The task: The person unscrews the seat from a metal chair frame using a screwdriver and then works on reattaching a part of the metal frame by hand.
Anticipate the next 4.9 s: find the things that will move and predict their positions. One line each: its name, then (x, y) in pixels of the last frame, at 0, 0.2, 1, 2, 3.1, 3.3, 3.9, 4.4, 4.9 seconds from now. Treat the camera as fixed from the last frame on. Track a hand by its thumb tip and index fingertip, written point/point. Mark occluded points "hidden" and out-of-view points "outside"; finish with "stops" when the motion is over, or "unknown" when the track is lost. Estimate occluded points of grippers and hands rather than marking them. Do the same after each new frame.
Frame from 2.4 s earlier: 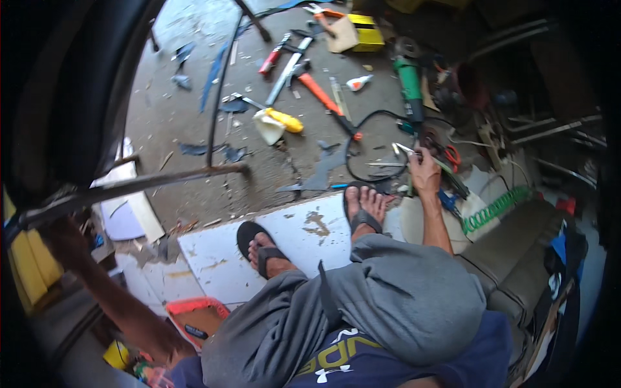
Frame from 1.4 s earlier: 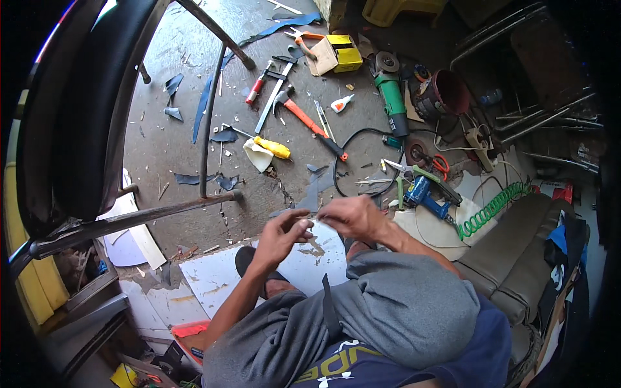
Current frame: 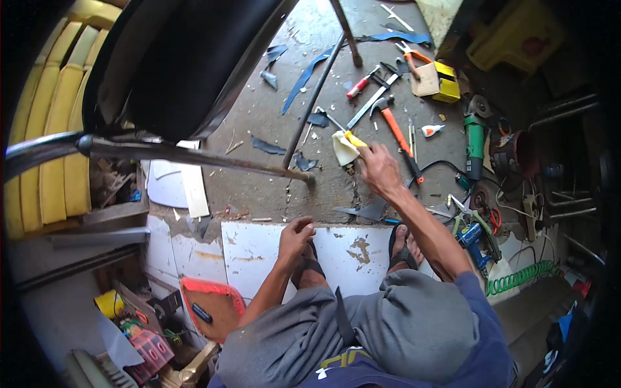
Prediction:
yellow-handled screwdriver: (351, 137) (345, 159) (375, 202) (464, 205) (383, 229) (383, 228) (410, 223) (411, 195) (399, 196)
orange-handled claw hammer: (397, 134) (397, 134) (376, 164) (461, 168) (444, 169) stops
cream foam scrap: (343, 149) (335, 166) (261, 208) stops
small metal screw: hidden hidden hidden hidden hidden hidden hidden (358, 137) (340, 151)
left hand: (312, 225)/(312, 220) (304, 232)/(308, 229) (309, 225)/(311, 224) (279, 241)/(276, 232) (321, 202)/(320, 196) (328, 203)/(328, 198) (353, 142)/(353, 139) (356, 136)/(357, 137) (330, 150)/(336, 145)
right hand: (362, 164)/(362, 155) (361, 175)/(360, 162) (377, 216)/(383, 200) (452, 209)/(460, 211) (384, 241)/(391, 231) (385, 238)/(393, 230) (409, 233)/(417, 228) (409, 210)/(415, 202) (399, 213)/(404, 193)

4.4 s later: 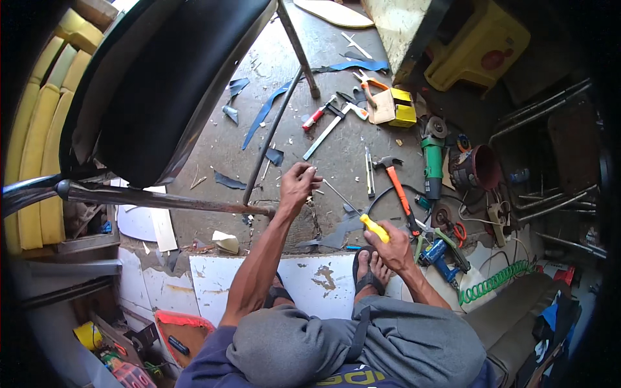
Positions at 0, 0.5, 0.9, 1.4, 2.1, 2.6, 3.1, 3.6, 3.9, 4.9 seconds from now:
yellow-handled screwdriver: (368, 222) (353, 225) (350, 227) (348, 237) (331, 234) (330, 230) (342, 219) (332, 193) (260, 267) (99, 378)
small metal screw: (314, 170) (296, 185) (293, 192) (293, 203) (277, 191) (278, 183) (297, 166) (216, 95) (51, 104) hidden
left hand: (312, 169)/(314, 170) (287, 185)/(292, 180) (289, 189)/(293, 187) (294, 198)/(293, 198) (269, 189)/(274, 181) (266, 193)/(278, 178) (89, 191)/(61, 172) unknown
right hand: (368, 236)/(374, 227) (356, 241)/(360, 221) (355, 242)/(358, 223) (352, 246)/(351, 235) (339, 241)/(328, 237) (337, 239)/(325, 234) (347, 229)/(336, 226) (338, 228)/(327, 194) (278, 328)/(272, 246) outside/(118, 365)

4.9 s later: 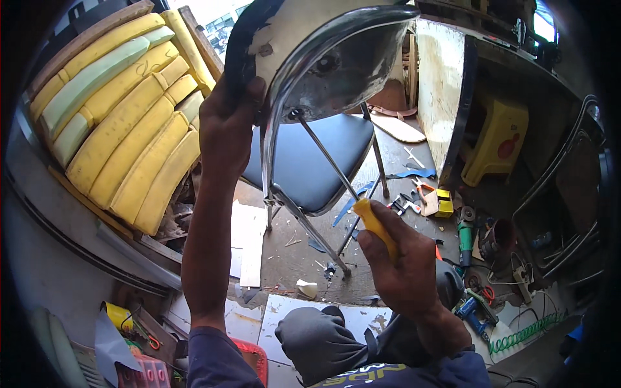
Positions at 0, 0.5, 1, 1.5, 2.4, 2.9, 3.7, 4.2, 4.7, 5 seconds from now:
yellow-handled screwdriver: (363, 209) (362, 193) (392, 201) (420, 214) (410, 237) (416, 237) (406, 246) (405, 255) (399, 252) (385, 254)
black padded backrest panel: (296, 29) (328, 16) (366, 2) outside (396, 6) (398, 1) (409, 4) (436, 21) (443, 35) (442, 45)
left hand: (260, 80)/(261, 73) (259, 71)/(255, 52) (282, 86)/(281, 61) (290, 106)/(293, 80) (292, 121)/(284, 82) (296, 119)/(289, 81) (296, 125)/(294, 87) (296, 145)/(294, 93) (316, 161)/(310, 108) (316, 159)/(311, 114)
right hand: (362, 239)/(369, 208) (360, 218)/(364, 198) (386, 224)/(393, 203) (408, 234)/(415, 221) (394, 254)/(407, 232) (399, 255)/(412, 233) (384, 264)/(408, 245) (390, 272)/(405, 254) (384, 269)/(399, 255) (373, 269)/(387, 251)

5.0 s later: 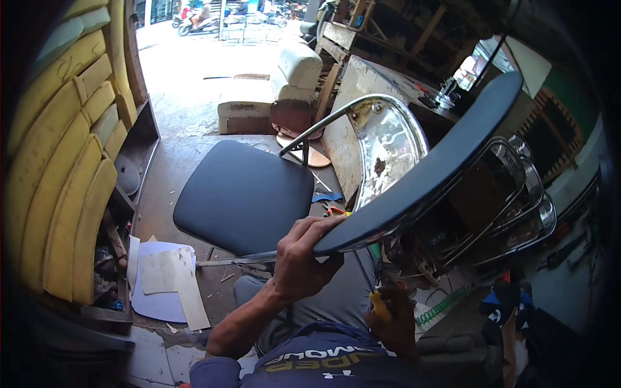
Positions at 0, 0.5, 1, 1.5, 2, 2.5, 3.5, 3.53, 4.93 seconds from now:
yellow-handled screwdriver: (376, 297) (370, 294) (365, 296) (368, 298) (463, 274) (450, 57) (434, 45) (431, 43) (449, 53)
black padded backrest panel: (432, 175) (417, 158) (414, 156) (409, 156) (406, 150) (366, 126) (351, 112) (351, 111) (387, 155)
left hand: (335, 250)/(339, 218) (330, 249)/(331, 223) (331, 247)/(332, 223) (327, 246)/(330, 222) (327, 248)/(327, 221) (307, 239)/(309, 222) (310, 201)/(311, 211) (310, 201)/(311, 212) (318, 206)/(319, 229)
right hand: (372, 307)/(375, 294) (365, 307)/(374, 292) (366, 312)/(363, 299) (365, 306)/(367, 291) (452, 266)/(447, 259) (439, 61)/(436, 54) (423, 49)/(415, 40) (419, 46)/(411, 37) (431, 75)/(422, 66)

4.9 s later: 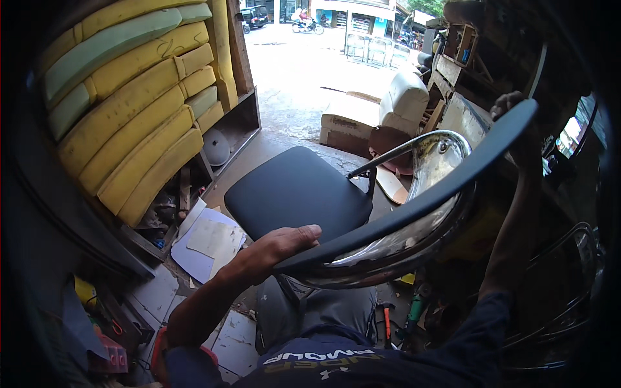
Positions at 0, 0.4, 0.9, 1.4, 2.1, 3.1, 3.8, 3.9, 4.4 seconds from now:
yellow-handled screwdriver: (535, 85) (507, 76) (510, 79) (477, 77) (435, 105) (422, 102) (418, 114) (429, 122) (422, 132)
black padded backrest panel: (427, 202) (422, 196) (428, 192) (402, 186) (366, 181) (357, 177) (352, 200) (359, 201) (354, 191)
metal folding chair with black seat: (301, 199) (301, 199) (301, 199) (301, 199) (301, 199) (301, 199) (301, 199) (301, 199) (316, 197)
left hand: (312, 227)/(318, 253) (311, 218)/(309, 258) (339, 214)/(333, 255) (352, 249)/(342, 246) (323, 237)/(325, 232) (289, 232)/(288, 233) (319, 213)/(315, 236) (295, 194)/(309, 223) (247, 244)/(230, 224)
right hand: (513, 113)/(506, 102) (485, 111)/(478, 99) (484, 106)/(484, 110) (463, 109)/(457, 97) (425, 125)/(421, 116) (414, 120)/(416, 116) (415, 127)/(406, 122) (423, 127)/(415, 120) (422, 144)/(413, 130)

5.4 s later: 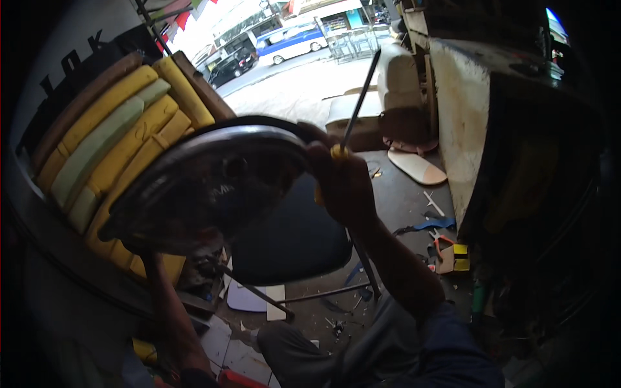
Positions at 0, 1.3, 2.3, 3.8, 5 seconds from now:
yellow-handled screwdriver: (339, 152) (315, 233) (311, 223) (299, 265) (276, 246)
black padded backrest panel: (233, 122) (264, 214) (194, 162) (181, 145) (233, 211)
metal folding chair with black seat: (286, 233) (282, 261) (283, 257) (257, 260) (288, 247)
left hand: (138, 218)/(122, 210) (72, 214)/(80, 192) (73, 215)/(71, 183) (80, 210)/(92, 189) (62, 206)/(77, 195)
right hand: (309, 147)/(303, 137) (269, 211)/(266, 203) (250, 220)/(249, 205) (270, 268)/(262, 260) (254, 247)/(241, 245)

